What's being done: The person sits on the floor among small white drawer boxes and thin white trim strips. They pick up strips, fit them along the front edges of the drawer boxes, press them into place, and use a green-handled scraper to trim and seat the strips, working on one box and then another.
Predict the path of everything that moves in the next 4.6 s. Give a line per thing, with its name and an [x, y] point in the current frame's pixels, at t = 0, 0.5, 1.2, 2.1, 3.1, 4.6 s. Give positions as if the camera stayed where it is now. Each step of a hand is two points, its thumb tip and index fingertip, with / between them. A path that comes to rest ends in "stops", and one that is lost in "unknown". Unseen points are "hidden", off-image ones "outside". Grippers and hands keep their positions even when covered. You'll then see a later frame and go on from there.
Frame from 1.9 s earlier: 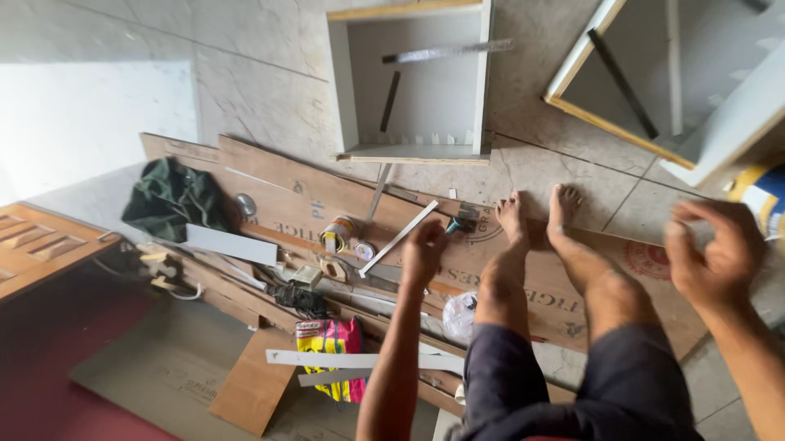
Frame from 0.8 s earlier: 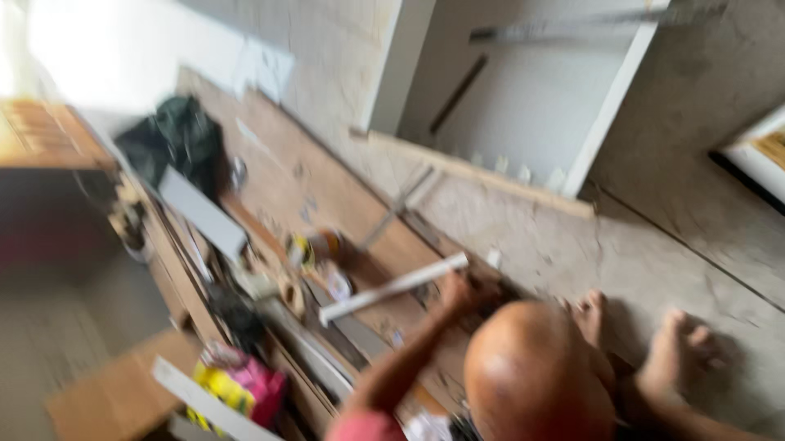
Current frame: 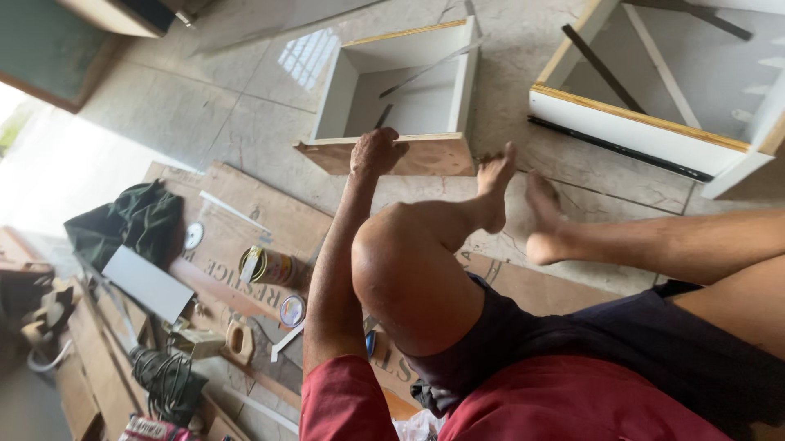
small white drawer box: [395, 98] [399, 104] [380, 134] [389, 132] [391, 154] [393, 141]
trim strip with white face and dark back: [429, 70] [429, 70] [429, 70] [429, 70] [395, 181] [445, 175]
left hand: [419, 140]/[406, 131] [485, 146]/[464, 140] [387, 217]/[343, 200] [315, 142]/[300, 123] [377, 242]/[366, 230] [408, 250]/[401, 234]
right hand: [545, 149]/[548, 121] [674, 77]/[674, 44] [465, 81]/[469, 63] [449, 178]/[456, 179] [445, 176]/[448, 183] [467, 141]/[459, 142]

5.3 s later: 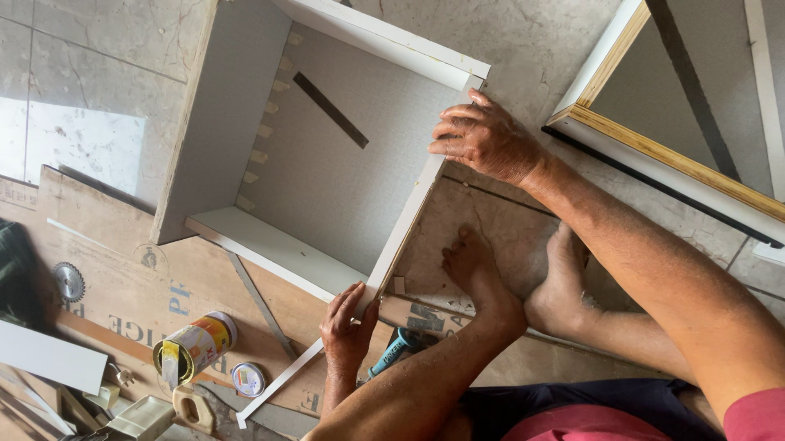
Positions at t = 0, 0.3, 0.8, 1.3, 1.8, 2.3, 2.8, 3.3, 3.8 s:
trim strip with white face and dark back: [417, 198] [419, 197] [421, 195] [422, 194] [423, 191] [422, 206] [438, 189] [450, 182] [452, 186]
left hand: [375, 302]/[363, 286] [377, 303]/[365, 287] [377, 302]/[366, 286] [378, 300]/[367, 284] [377, 299]/[366, 283] [383, 302]/[368, 279] [383, 282]/[384, 268] [388, 275]/[389, 268] [389, 273]/[391, 266]
right hand: [449, 162]/[434, 151] [450, 161]/[436, 149] [454, 160]/[441, 144] [456, 157]/[444, 136] [456, 140]/[441, 139] [447, 136]/[445, 133] [514, 328]/[503, 316] [520, 342]/[507, 319] [439, 234]/[421, 209]

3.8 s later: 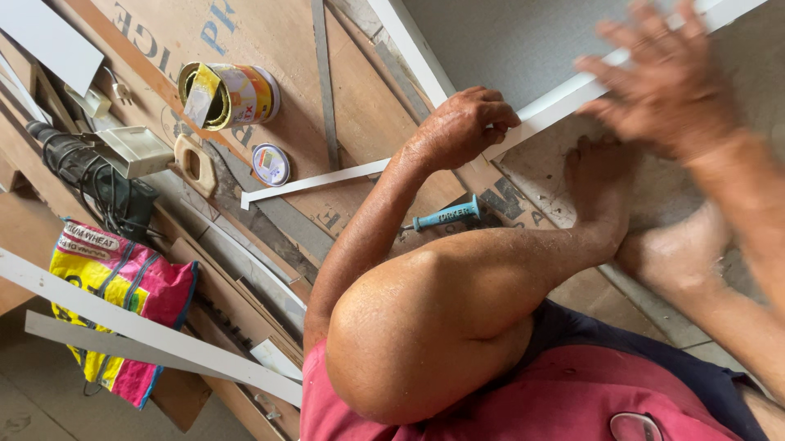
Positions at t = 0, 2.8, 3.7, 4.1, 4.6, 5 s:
trim strip with white face and dark back: [619, 67] outside stops
green-handled scraper: [442, 217] [434, 193] [404, 119] [369, 78] [408, 55] [418, 63]
left hand: [507, 127]/[514, 121] [425, 193]/[421, 178] [466, 142]/[447, 132] [420, 114]/[404, 99] [428, 113]/[430, 98] [433, 100]/[435, 91]
right hand: [594, 113]/[599, 69] [599, 203]/[620, 163] [527, 136]/[543, 85] [456, 112]/[475, 33] [650, 131]/[657, 88] [720, 166]/[734, 133]

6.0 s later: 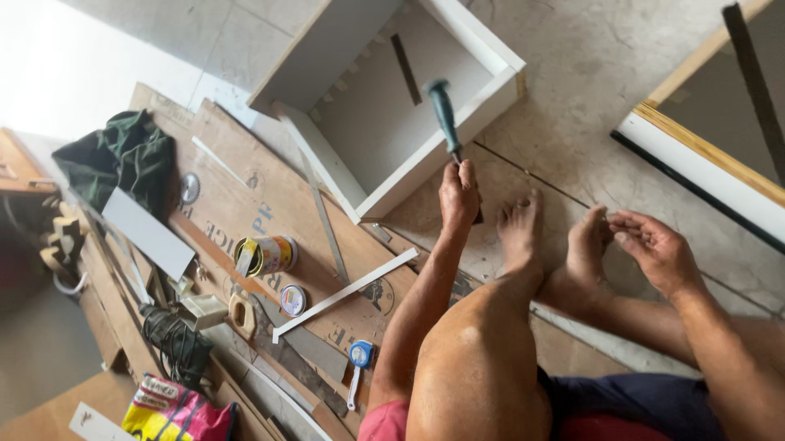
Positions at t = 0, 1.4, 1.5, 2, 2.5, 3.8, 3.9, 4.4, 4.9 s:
green-handled scraper: [450, 135] [479, 107] [465, 125] [390, 203] [368, 219] [480, 114] [479, 110] [466, 122] [428, 185]
left hand: [469, 163]/[471, 171] [501, 142]/[498, 149] [489, 155]/[487, 166] [411, 222]/[416, 227] [388, 239]/[395, 246] [470, 148]/[466, 151] [471, 146]/[466, 150] [463, 155]/[458, 157] [428, 212]/[428, 219]
right hand: [615, 230]/[611, 206] [626, 241]/[622, 222] [621, 238]/[617, 218] [616, 233]/[617, 214] [614, 226]/[614, 209] [620, 239]/[620, 218] stops

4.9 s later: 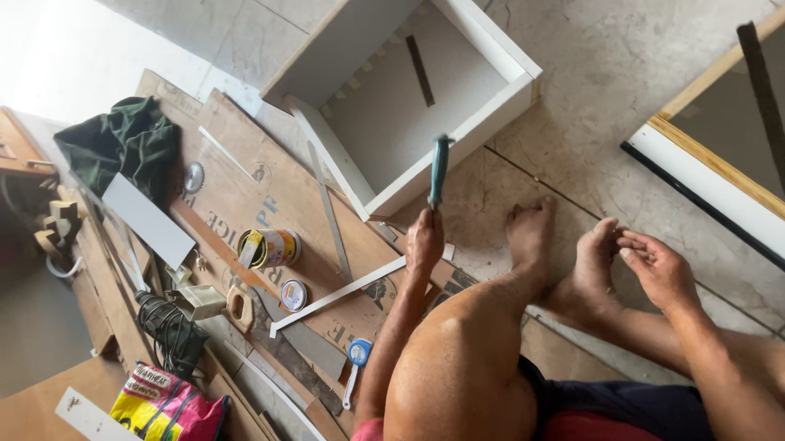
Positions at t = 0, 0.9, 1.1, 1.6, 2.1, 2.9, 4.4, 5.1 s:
green-handled scraper: [437, 186] [390, 240] [384, 244] [375, 250] [372, 250] [351, 252] [334, 228] [486, 256]
left hand: [436, 212]/[435, 219] [404, 261]/[408, 261] [400, 264]/[405, 263] [392, 270]/[397, 270] [390, 269]/[396, 270] [375, 259]/[383, 256] [364, 241]/[367, 234] [501, 256]/[501, 243]
right hand: [620, 248]/[619, 227] [621, 242]/[620, 223] [622, 242]/[621, 223] [622, 243]/[622, 224] [624, 243]/[624, 226] [623, 242]/[624, 227] [616, 243]/[614, 223] [651, 267]/[662, 241]

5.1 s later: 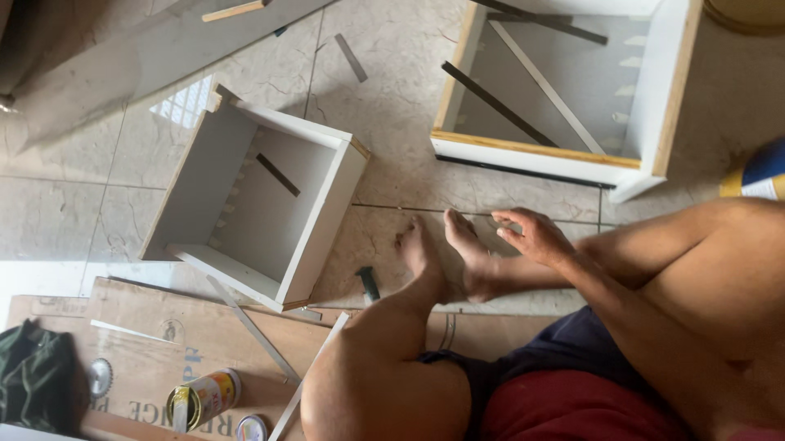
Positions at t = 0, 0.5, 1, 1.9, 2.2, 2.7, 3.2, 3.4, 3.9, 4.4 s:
large white drawer box with plywood edges: [564, 88] [564, 88] [564, 88] [570, 85] [571, 84] [569, 112] [569, 109] stops
long trim strip with white face and dark back: [499, 104] [499, 104] [499, 104] [499, 104] [499, 104] [499, 104] [503, 125] [526, 127] [531, 106] [524, 157]
left hand: [401, 283]/[398, 274] [455, 259]/[449, 247] [345, 222]/[331, 202] [389, 151]/[379, 136] [421, 127]/[427, 126] [421, 172]/[426, 172] [444, 100]/[448, 109] [457, 118]/[458, 125] [450, 166]/[450, 165] [387, 203]/[390, 196]
right hand: [492, 230]/[488, 209] [538, 267]/[534, 234] [476, 237]/[445, 236] unknown

